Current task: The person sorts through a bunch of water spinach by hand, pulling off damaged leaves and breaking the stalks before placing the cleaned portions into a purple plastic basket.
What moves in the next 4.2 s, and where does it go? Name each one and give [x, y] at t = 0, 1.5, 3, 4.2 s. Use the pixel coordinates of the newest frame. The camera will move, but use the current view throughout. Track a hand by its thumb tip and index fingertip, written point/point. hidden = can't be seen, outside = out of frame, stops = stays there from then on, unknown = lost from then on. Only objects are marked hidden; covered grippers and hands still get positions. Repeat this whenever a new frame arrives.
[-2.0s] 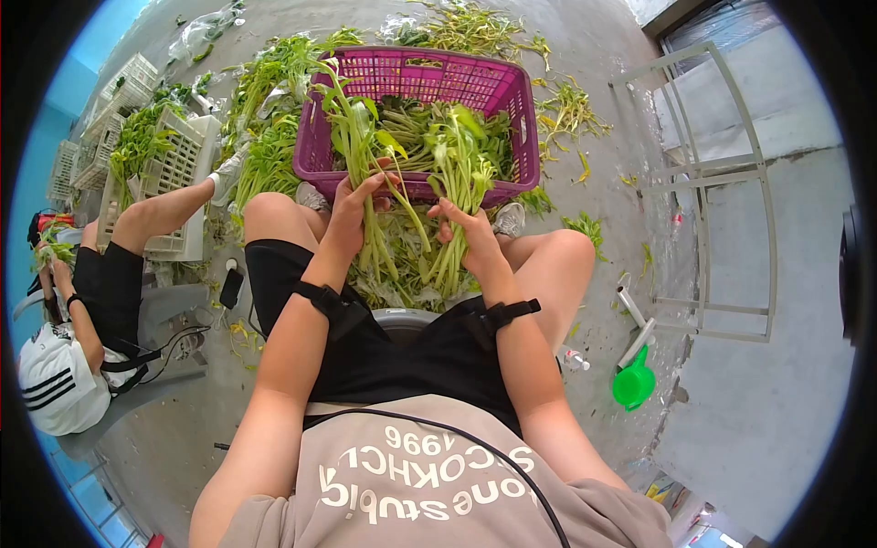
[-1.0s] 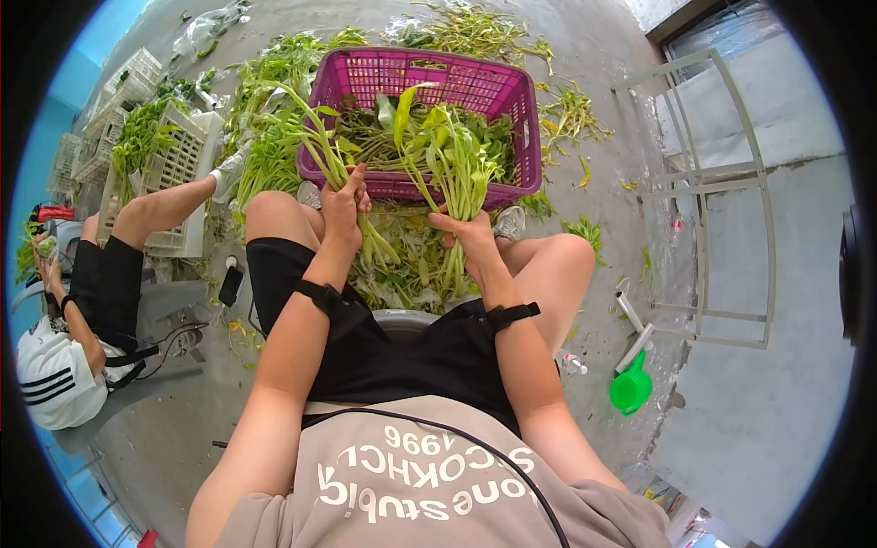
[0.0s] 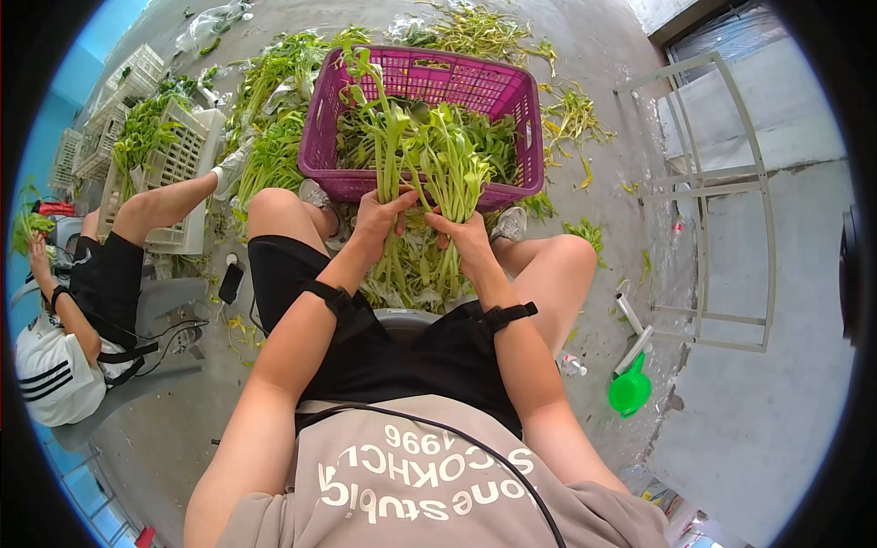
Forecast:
bunch of water spinach: [455, 182] [484, 186] [443, 188] [455, 188]
left hand: [415, 191]/[414, 193] [396, 184]/[393, 201] [418, 195]/[417, 197] [408, 189]/[399, 183]
right hand: [429, 216]/[434, 214] [456, 204]/[456, 201] [424, 220]/[420, 211] [425, 226]/[429, 214]

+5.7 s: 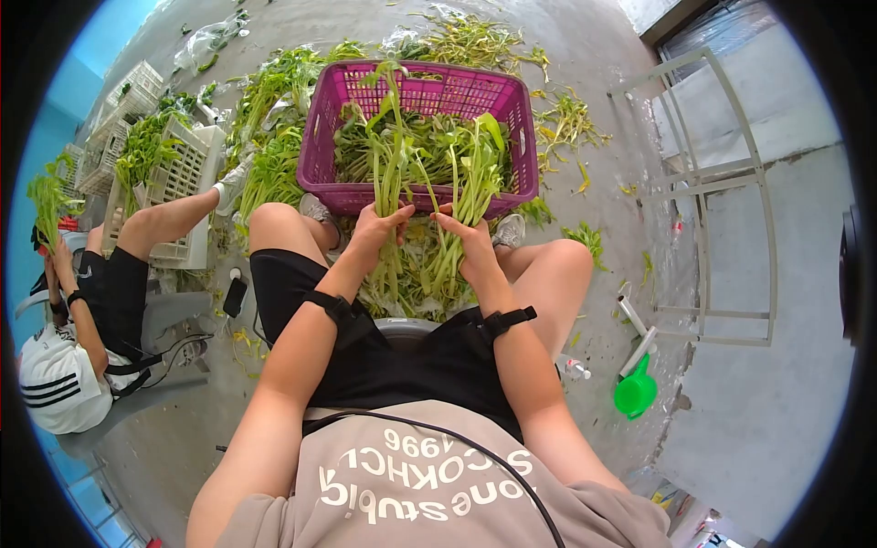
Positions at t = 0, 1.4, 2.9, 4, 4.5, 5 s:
bunch of water spinach: [388, 178] [380, 179] [339, 172] [396, 182] [349, 175] [352, 175]
bunch of water spinach: [470, 195] [457, 194] [500, 206] [446, 201] [462, 196] [455, 196]
left hand: [413, 208]/[404, 211] [405, 203]/[404, 197] [362, 180]/[370, 175] [420, 206]/[417, 208] [373, 179]/[376, 186] [378, 184]/[382, 183]
right hand: [442, 215]/[445, 207] [429, 223]/[431, 216] [482, 201]/[480, 202] [412, 229]/[416, 226] [433, 218]/[435, 213] [426, 224]/[427, 218]

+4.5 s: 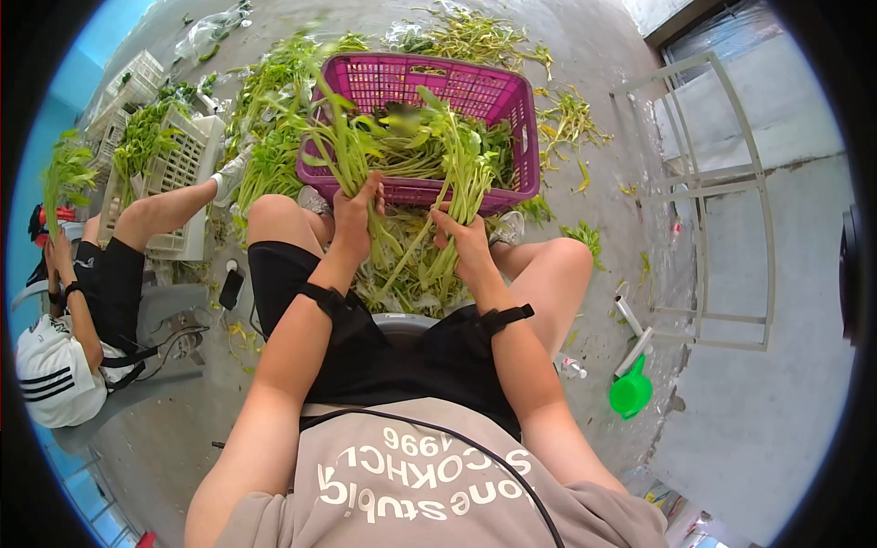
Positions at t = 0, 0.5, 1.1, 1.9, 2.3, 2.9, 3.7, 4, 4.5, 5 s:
bunch of water spinach: [351, 167] [354, 168] [363, 163] [376, 164] [377, 165] [413, 185] [424, 194] [407, 185] [417, 196] [427, 196]
bunch of water spinach: [465, 192] [458, 191] [448, 197] [446, 197] [453, 197] [482, 190] [470, 190] [478, 193] [500, 196] [474, 192]
left hand: [375, 172]/[378, 179] [381, 177]/[384, 177] [392, 182]/[393, 185] [399, 193]/[399, 197] [398, 193]/[395, 199] [428, 216]/[422, 220] [430, 230]/[428, 232] [420, 211]/[415, 222] [428, 218]/[428, 221] [445, 236]/[445, 230]
right hand: [436, 213]/[437, 208] [428, 218]/[429, 213] [416, 231]/[422, 224] [416, 235]/[423, 227] [422, 225]/[427, 219] [449, 204]/[456, 202] [433, 214]/[441, 214] [449, 202]/[453, 203] [476, 194]/[478, 194] [442, 209]/[445, 211]

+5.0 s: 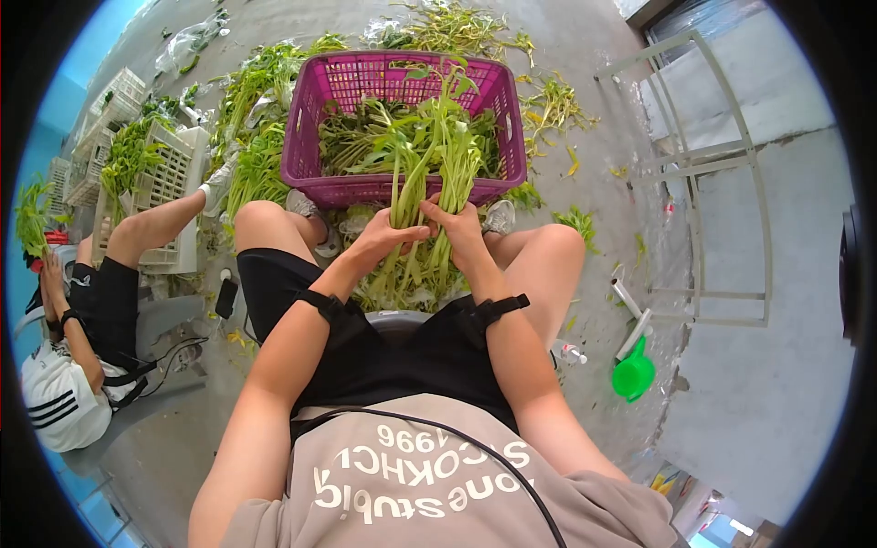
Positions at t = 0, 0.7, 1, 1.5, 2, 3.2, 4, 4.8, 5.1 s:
bunch of water spinach: [408, 192] [368, 173] [378, 177] [377, 177] [325, 171] [329, 172] [302, 167] [373, 175] [376, 176]
bunch of water spinach: [456, 184] [422, 187] [424, 198] [418, 203] [460, 196] [432, 196] [457, 193] [437, 191] [438, 191]
left hand: [428, 230]/[429, 224] [396, 194]/[391, 198] [409, 204]/[400, 205] [402, 206]/[397, 201] [350, 174]/[349, 173] [362, 178]/[354, 161] [323, 169]/[321, 145] [401, 204]/[394, 200] [402, 206]/[396, 200]
right hand: [425, 203]/[429, 205] [408, 213]/[400, 207] [396, 225]/[393, 213] [399, 218]/[400, 213] [442, 199]/[442, 205] [405, 220]/[409, 213] [432, 199]/[432, 197] [409, 213]/[412, 210] [410, 214]/[413, 210]

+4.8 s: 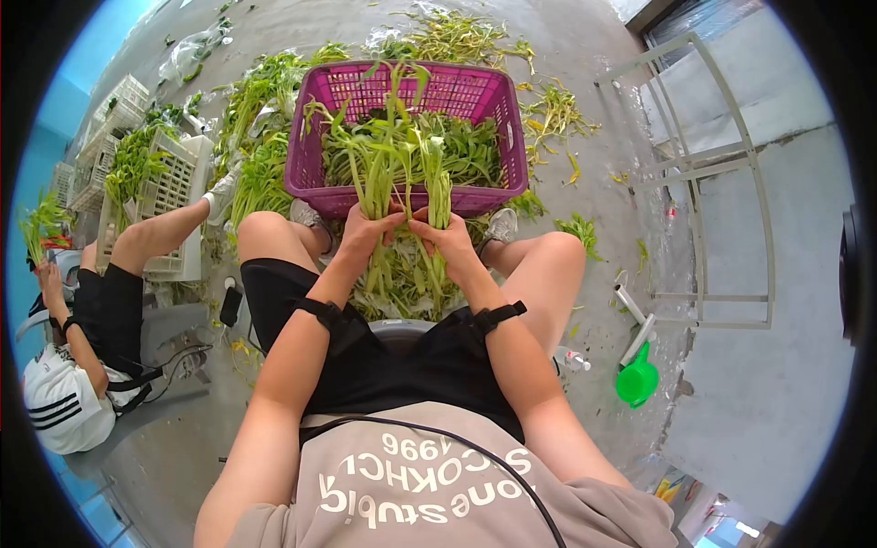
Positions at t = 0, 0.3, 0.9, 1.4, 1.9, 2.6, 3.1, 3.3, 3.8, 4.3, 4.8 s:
bunch of water spinach: [375, 185] [379, 186] [380, 186] [379, 183] [380, 187] [389, 190] [390, 190] [389, 191] [401, 196] [386, 187] [374, 187]
left hand: [403, 214]/[397, 210] [404, 216]/[398, 210] [405, 218]/[400, 212] [400, 218]/[398, 209] [405, 208]/[401, 210] [404, 219]/[408, 218] [416, 221]/[413, 220] [419, 220]/[413, 218] [423, 238]/[420, 223] [408, 221]/[405, 216] [400, 209]/[392, 211]
right hand: [411, 222]/[415, 219] [412, 223]/[415, 219] [410, 227]/[411, 221] [412, 225]/[412, 218] [423, 215]/[423, 210] [426, 208]/[417, 212] [437, 201]/[422, 204] [437, 201]/[421, 204] [430, 205]/[419, 209] [427, 209]/[425, 209] [442, 201]/[423, 202]

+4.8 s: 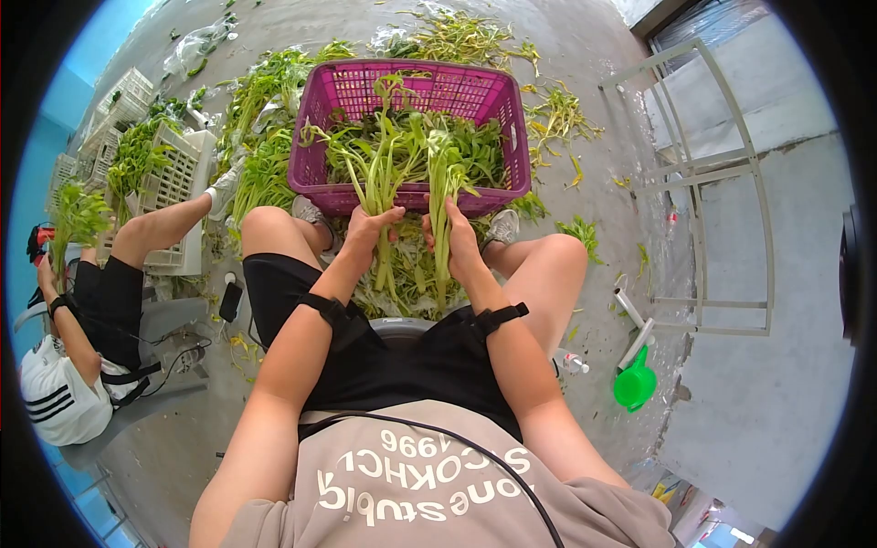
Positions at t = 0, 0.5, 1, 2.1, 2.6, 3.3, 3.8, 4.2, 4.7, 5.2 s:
bunch of water spinach: [378, 185] [402, 192] [393, 184] [391, 184] [386, 180] [373, 178] stops
bunch of water spinach: [441, 199] [438, 205] [454, 216] [443, 206] [441, 204] [444, 204] [436, 205] [435, 205] [438, 202] [441, 200]
left hand: [403, 208]/[395, 209] [426, 229]/[420, 225] [411, 215]/[408, 208] [413, 213]/[411, 210] [406, 206]/[406, 208] [400, 202]/[396, 199] [396, 199]/[390, 194] [396, 200]/[387, 190] [395, 206]/[393, 200] [399, 202]/[393, 198]
right hand: [446, 200]/[427, 201] [425, 206]/[420, 215] [437, 214]/[439, 219] [415, 224]/[422, 221] [420, 219]/[418, 216] [419, 220]/[422, 216] [410, 232]/[416, 227] [410, 230]/[416, 226] [412, 227]/[417, 223] [422, 217]/[417, 217]

